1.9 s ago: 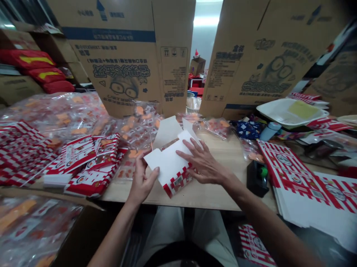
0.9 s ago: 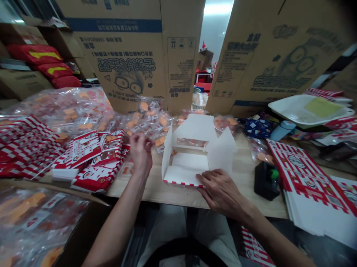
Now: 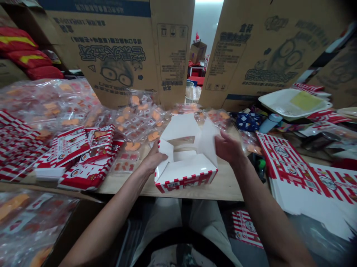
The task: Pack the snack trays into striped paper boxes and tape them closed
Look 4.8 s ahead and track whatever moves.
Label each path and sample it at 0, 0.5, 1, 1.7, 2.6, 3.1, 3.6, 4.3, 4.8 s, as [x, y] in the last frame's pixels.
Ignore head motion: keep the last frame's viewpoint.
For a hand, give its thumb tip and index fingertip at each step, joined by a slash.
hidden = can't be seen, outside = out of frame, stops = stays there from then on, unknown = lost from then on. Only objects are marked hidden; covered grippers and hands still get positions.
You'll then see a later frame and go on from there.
large red-and-white striped paper box with white flaps: [187, 159] [186, 157] [188, 180] [189, 185] [185, 189] [177, 178] [180, 184] [183, 202] [184, 199]
left hand: [168, 157]/[165, 140] [169, 153]/[164, 141] [174, 167]/[167, 149] [173, 172]/[168, 149] [169, 171]/[170, 150] [163, 150]/[169, 144] [162, 152]/[169, 156] [169, 159]/[161, 166] [163, 159]/[171, 164]
right hand: [220, 130]/[199, 132] [192, 151]/[194, 130] [201, 164]/[206, 146] [206, 173]/[216, 144] [199, 183]/[204, 150] [201, 153]/[190, 147] [198, 161]/[188, 157] [208, 168]/[202, 170] [205, 166]/[193, 166]

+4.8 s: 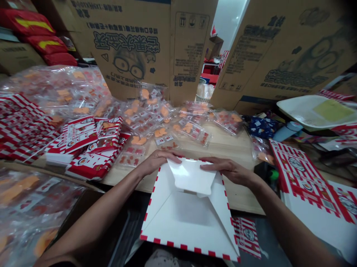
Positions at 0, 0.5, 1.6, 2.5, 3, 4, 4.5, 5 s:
large red-and-white striped paper box with white flaps: [190, 204] [185, 204] [184, 198] [190, 197] [186, 171] [178, 167] [174, 164] [190, 149]
left hand: [170, 159]/[179, 165] [190, 176]/[194, 160] [175, 169]/[185, 164] unknown
right hand: [216, 171]/[201, 169] [206, 174]/[192, 156] [216, 182]/[198, 173] [222, 164]/[214, 164] [208, 186]/[200, 173] [183, 177]/[183, 161] [191, 172]/[184, 157] [211, 174]/[214, 153]

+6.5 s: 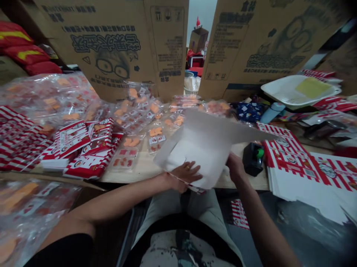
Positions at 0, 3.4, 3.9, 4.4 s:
large red-and-white striped paper box with white flaps: [201, 148] [178, 131] stops
first bunch of small striped snack boxes: [99, 135] [99, 135] [138, 124] [188, 109]

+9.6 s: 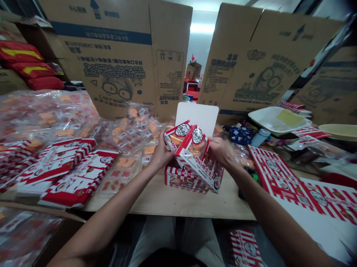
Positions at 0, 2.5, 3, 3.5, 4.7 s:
large red-and-white striped paper box with white flaps: [192, 169] [192, 169] [190, 166] [185, 163] [189, 174]
first bunch of small striped snack boxes: hidden [195, 161] [201, 146] [198, 159] [197, 179]
second bunch of small striped snack boxes: [194, 152] hidden [229, 189] [208, 205] hidden
left hand: [180, 148]/[169, 133] [180, 160]/[195, 154] [189, 150]/[198, 134] [188, 160]/[193, 151] [182, 209]/[187, 173]

